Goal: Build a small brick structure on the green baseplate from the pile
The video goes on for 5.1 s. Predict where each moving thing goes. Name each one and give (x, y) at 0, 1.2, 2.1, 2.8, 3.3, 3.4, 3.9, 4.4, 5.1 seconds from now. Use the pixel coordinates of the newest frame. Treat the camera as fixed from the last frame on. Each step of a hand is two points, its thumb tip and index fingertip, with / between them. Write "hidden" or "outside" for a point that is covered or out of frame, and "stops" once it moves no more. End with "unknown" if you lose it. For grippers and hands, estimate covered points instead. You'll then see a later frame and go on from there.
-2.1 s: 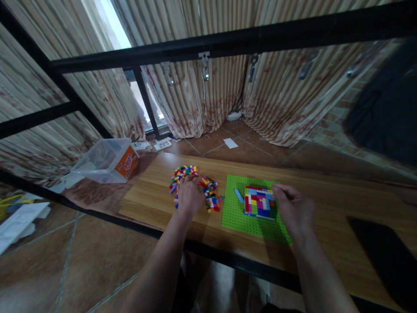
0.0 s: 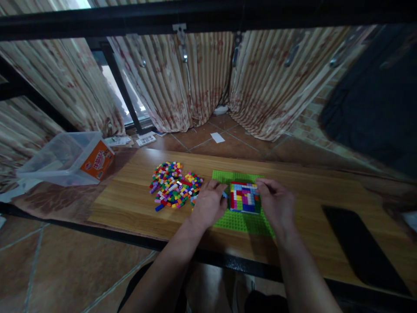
long light blue brick: (225, 195) (223, 186) (230, 191) (197, 183) (191, 190) stops
left hand: (223, 198)/(228, 188) (221, 190)/(227, 186) (224, 193)/(231, 195) (192, 187)/(197, 186) (166, 182)/(168, 177) (162, 181)/(163, 176) (168, 158)/(173, 160) (176, 164)/(184, 171) (153, 170)/(163, 169)
right hand: (259, 182)/(254, 183) (259, 181)/(254, 181) (259, 181)/(253, 181) (258, 183)/(255, 183) (259, 182)/(258, 184) (259, 182)/(259, 184) (262, 185)/(260, 186) (261, 188)/(262, 189) (255, 186)/(255, 186)

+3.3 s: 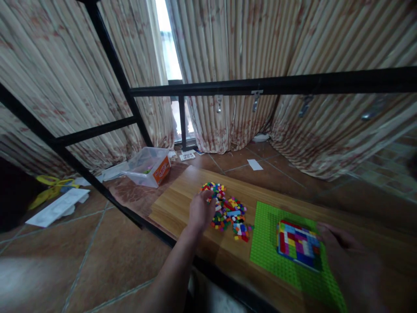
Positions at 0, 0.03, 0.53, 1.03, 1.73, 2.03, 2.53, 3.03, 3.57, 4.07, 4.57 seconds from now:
small purple brick: hidden hidden hidden hidden hidden hidden hidden (201, 209) (246, 220) (288, 232) (293, 237)
left hand: (213, 200)/(215, 195) (210, 198)/(211, 194) (217, 178)/(219, 180) (225, 186)/(229, 193) (206, 187)/(212, 188) (196, 208)/(200, 204) (199, 209)/(205, 208) (199, 208)/(201, 209) (248, 221)/(251, 219) (289, 239)/(294, 236) (298, 242)/(301, 237)
right hand: (320, 229)/(318, 230) (322, 229)/(319, 231) (325, 233)/(321, 234) (323, 237)/(323, 239) (314, 232)/(312, 232) (314, 232)/(310, 231) (314, 231)/(309, 230) (314, 231)/(310, 230) (320, 229)/(311, 227) (334, 231)/(322, 229) (336, 232)/(323, 229)

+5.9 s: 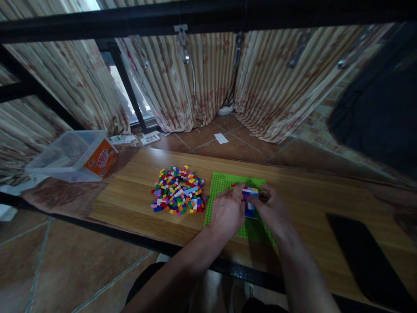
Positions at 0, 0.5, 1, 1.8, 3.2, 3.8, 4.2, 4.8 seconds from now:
small pinkish purple brick: hidden hidden hidden (156, 206) (231, 204) (240, 198) (243, 200) (244, 198)
left hand: (242, 202)/(245, 186) (242, 202)/(245, 183) (208, 187)/(213, 178) (154, 197)/(159, 191) (229, 207)/(231, 208) (237, 201)/(242, 200) (238, 200)/(241, 198) (240, 202)/(245, 201)
right hand: (248, 195)/(256, 186) (247, 195)/(258, 185) (247, 196)/(257, 187) (252, 194)/(254, 192) (262, 184)/(259, 184) (260, 188)/(257, 187) (259, 189)/(256, 188) (253, 191)/(253, 189)

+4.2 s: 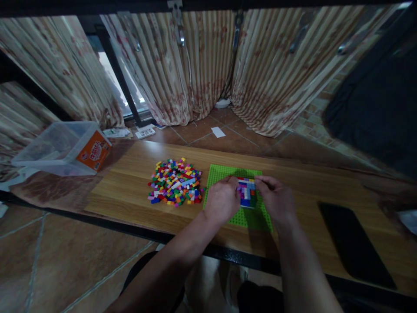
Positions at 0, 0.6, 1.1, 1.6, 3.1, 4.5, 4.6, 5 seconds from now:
long light blue brick: (189, 182) (189, 182) (189, 182) (189, 182) (189, 182) (214, 177) (221, 183) (229, 185)
left hand: (235, 191)/(237, 190) (237, 193)/(242, 192) (237, 192)/(242, 191) (236, 192)/(240, 181) (223, 187)/(225, 174) (214, 182)/(217, 177) (221, 186)/(225, 181) (230, 189)/(235, 186)
right hand: (255, 180)/(253, 179) (249, 182)/(250, 180) (243, 186)/(249, 179) (243, 186)/(250, 176) (242, 186)/(248, 180) (248, 180)/(248, 178) stops

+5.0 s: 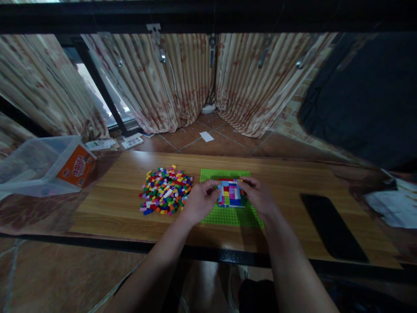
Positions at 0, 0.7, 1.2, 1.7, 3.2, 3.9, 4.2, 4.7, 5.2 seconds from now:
long light blue brick: (220, 188) (229, 190) (226, 192) (200, 187) (184, 189) stops
left hand: (221, 192)/(225, 188) (229, 195)/(232, 189) (225, 199)/(230, 193) (199, 192)/(204, 189) (171, 187)/(173, 187) (220, 194)/(223, 194) (226, 194)/(228, 195) (228, 195)/(229, 195) (228, 202)/(227, 193)

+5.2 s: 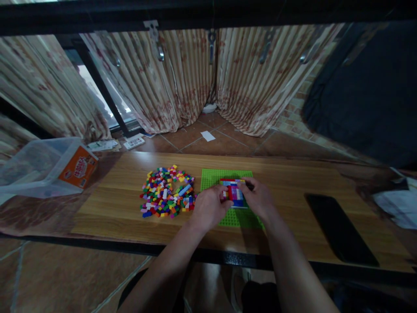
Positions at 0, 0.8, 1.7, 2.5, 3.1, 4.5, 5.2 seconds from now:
long light blue brick: (184, 190) (184, 190) (184, 190) (188, 186) (191, 183) (225, 190) (227, 190)
left hand: (230, 203)/(229, 193) (231, 203)/(230, 197) (229, 203)/(231, 196) (185, 189)/(189, 191) (188, 188)/(188, 189) (227, 203)/(225, 200) (229, 204)/(229, 199)
right hand: (239, 181)/(239, 180) (233, 186)/(238, 177) (233, 188)/(238, 178) (231, 195)/(239, 178) (236, 188)/(237, 177) (237, 186)/(237, 178) (236, 185)/(237, 177)

